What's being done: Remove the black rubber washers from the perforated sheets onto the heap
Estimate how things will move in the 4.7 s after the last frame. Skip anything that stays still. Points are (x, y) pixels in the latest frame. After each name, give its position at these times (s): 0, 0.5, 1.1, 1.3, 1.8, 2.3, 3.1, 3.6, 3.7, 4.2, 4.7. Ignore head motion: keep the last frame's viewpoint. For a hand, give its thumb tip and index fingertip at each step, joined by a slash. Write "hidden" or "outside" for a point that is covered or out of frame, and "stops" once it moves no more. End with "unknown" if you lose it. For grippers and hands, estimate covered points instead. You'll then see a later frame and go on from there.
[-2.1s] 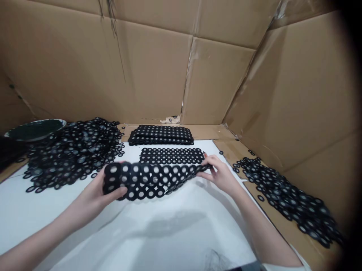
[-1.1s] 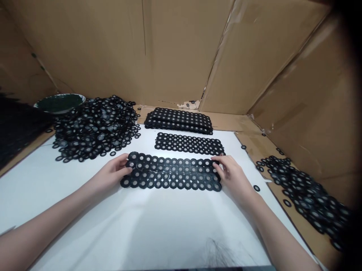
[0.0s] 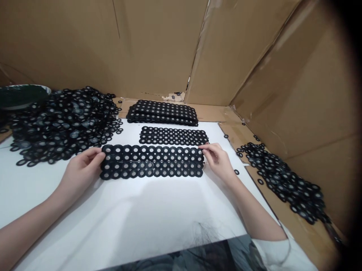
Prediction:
black perforated rubber washer sheet: (153, 162) (154, 161) (160, 163) (160, 163) (160, 164) (160, 165) (159, 163) (158, 162) (158, 162) (155, 164) (153, 164)
clear pen-like tool with red tip: hidden hidden hidden hidden hidden hidden hidden hidden hidden (207, 146) (153, 165)
left hand: (108, 157)/(107, 159) (108, 156)/(108, 157) (111, 158)/(114, 157) (111, 159)/(115, 156) (113, 159)/(115, 158) (114, 160)/(117, 156) (111, 158)/(113, 154) (111, 157)/(113, 153) (111, 157)/(113, 154) (113, 158)/(113, 157) (113, 157)/(113, 158)
right hand: (205, 151)/(199, 149) (207, 150)/(201, 148) (208, 150)/(203, 147) (208, 150)/(203, 148) (204, 152)/(200, 149) (203, 152)/(200, 149) (205, 150)/(202, 148) (207, 149)/(202, 147) (207, 149)/(202, 147) (216, 144)/(207, 142) (150, 158)/(154, 165)

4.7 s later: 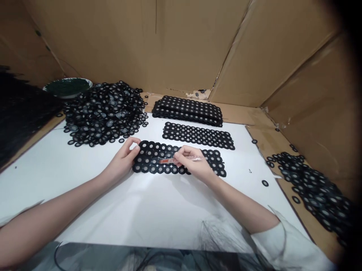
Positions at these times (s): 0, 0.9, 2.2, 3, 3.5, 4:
clear pen-like tool with red tip: (179, 160) (165, 152) (159, 160) (158, 169) (164, 166) (169, 166)
left hand: (142, 147)/(142, 147) (143, 150)/(143, 151) (141, 155)/(140, 148) (140, 163)/(134, 168) (139, 166)/(141, 158) (137, 166)/(134, 167)
right hand: (177, 153)/(179, 161) (162, 148)/(163, 150) (156, 158)/(157, 159) (154, 167)/(155, 167) (158, 164)/(159, 164) (164, 161)/(166, 162)

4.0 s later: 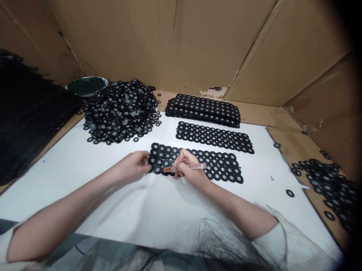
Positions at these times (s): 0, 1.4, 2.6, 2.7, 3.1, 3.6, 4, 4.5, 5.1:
clear pen-like tool with red tip: (184, 168) (181, 170) (185, 161) (185, 160) (184, 158) (182, 155) (180, 155) (185, 157) (191, 157)
left hand: (151, 166)/(149, 167) (160, 165)/(157, 168) (161, 155)/(154, 158) (161, 155)/(156, 158) (160, 157)/(158, 157) (160, 148)/(158, 150) (160, 150)/(160, 154) (165, 152)/(163, 150) (163, 148)/(162, 149)
right hand: (179, 163)/(182, 163) (175, 162)/(175, 163) (178, 152)/(177, 156) (177, 153)/(177, 157) (176, 151)/(175, 155) (174, 151)/(174, 152) (174, 150)/(175, 152) (179, 152)/(180, 155) (183, 154)/(186, 155)

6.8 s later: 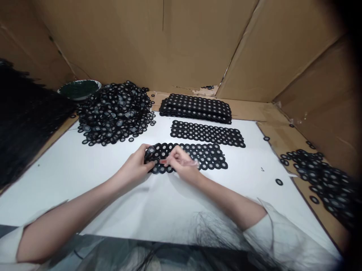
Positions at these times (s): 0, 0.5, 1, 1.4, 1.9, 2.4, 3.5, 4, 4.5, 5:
black perforated rubber washer sheet: (187, 157) (185, 157) (186, 157) (181, 157) (180, 156) (181, 156) (180, 156) (179, 156) (175, 157) (175, 158)
clear pen-like tool with red tip: (179, 163) (182, 165) (176, 176) (186, 162) (181, 168) (181, 168) (182, 163) (180, 165) (184, 160) (178, 155)
left hand: (155, 162)/(155, 151) (155, 160)/(157, 149) (156, 169)/(158, 157) (149, 161)/(150, 158) (149, 162)/(151, 157) (154, 164)/(152, 157) (154, 158)/(153, 154) (154, 159)/(152, 151) (149, 152)/(147, 154) (155, 151)/(159, 144)
right hand: (171, 159)/(171, 161) (172, 163)/(173, 164) (166, 168)/(167, 169) (176, 156)/(178, 159) (170, 163)/(171, 165) (171, 162)/(172, 166) (171, 155)/(172, 159) (170, 157)/(171, 160) (172, 152)/(174, 156) (169, 150)/(168, 152)

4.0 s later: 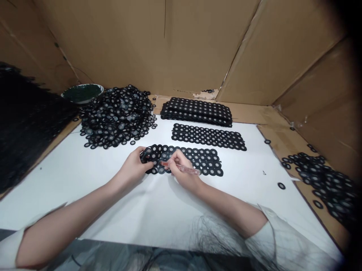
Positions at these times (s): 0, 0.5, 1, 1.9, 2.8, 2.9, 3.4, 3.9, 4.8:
black perforated rubber washer sheet: (180, 160) (176, 160) (176, 161) (175, 161) (175, 163) stops
clear pen-like tool with red tip: (181, 168) (185, 163) (179, 158) (183, 160) (188, 157) (185, 158) (184, 159) (182, 161) (189, 158)
left hand: (155, 163)/(154, 154) (151, 155)/(148, 157) (156, 154)/(160, 147) (157, 151)/(156, 151) (155, 157)/(158, 154) (157, 154)/(159, 152) (163, 151)/(162, 154) (164, 153)/(162, 156) (162, 151)/(160, 153)
right hand: (171, 160)/(172, 163) (174, 155)/(175, 160) (170, 153)/(169, 155) (173, 156)/(174, 157) (176, 153)/(178, 154) (176, 153)/(178, 154) (176, 154)/(177, 155) (174, 156)/(176, 157) (178, 154)/(180, 156)

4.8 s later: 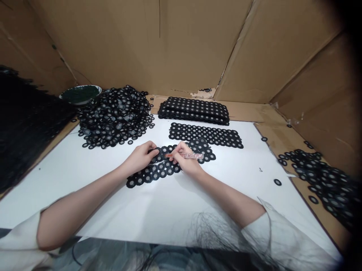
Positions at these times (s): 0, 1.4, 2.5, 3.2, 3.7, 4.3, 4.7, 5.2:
black perforated rubber washer sheet: (169, 163) (169, 162) (166, 162) (164, 158) stops
clear pen-like tool with red tip: (185, 156) (180, 160) (184, 165) (175, 169) (182, 161) (174, 167) (184, 164) (184, 163)
left hand: (159, 150)/(157, 152) (160, 160)/(160, 156) (161, 169)/(154, 166) (158, 166)/(155, 168) (155, 167)/(156, 160) (156, 167)/(156, 155) (149, 163)/(154, 157) (158, 166)/(158, 158)
right hand: (174, 152)/(176, 154) (171, 155)/(172, 157) (172, 164)/(174, 164) (167, 163)/(167, 164) (170, 159)/(174, 165) (165, 163)/(169, 167) (173, 159)/(175, 165) (173, 159)/(175, 166)

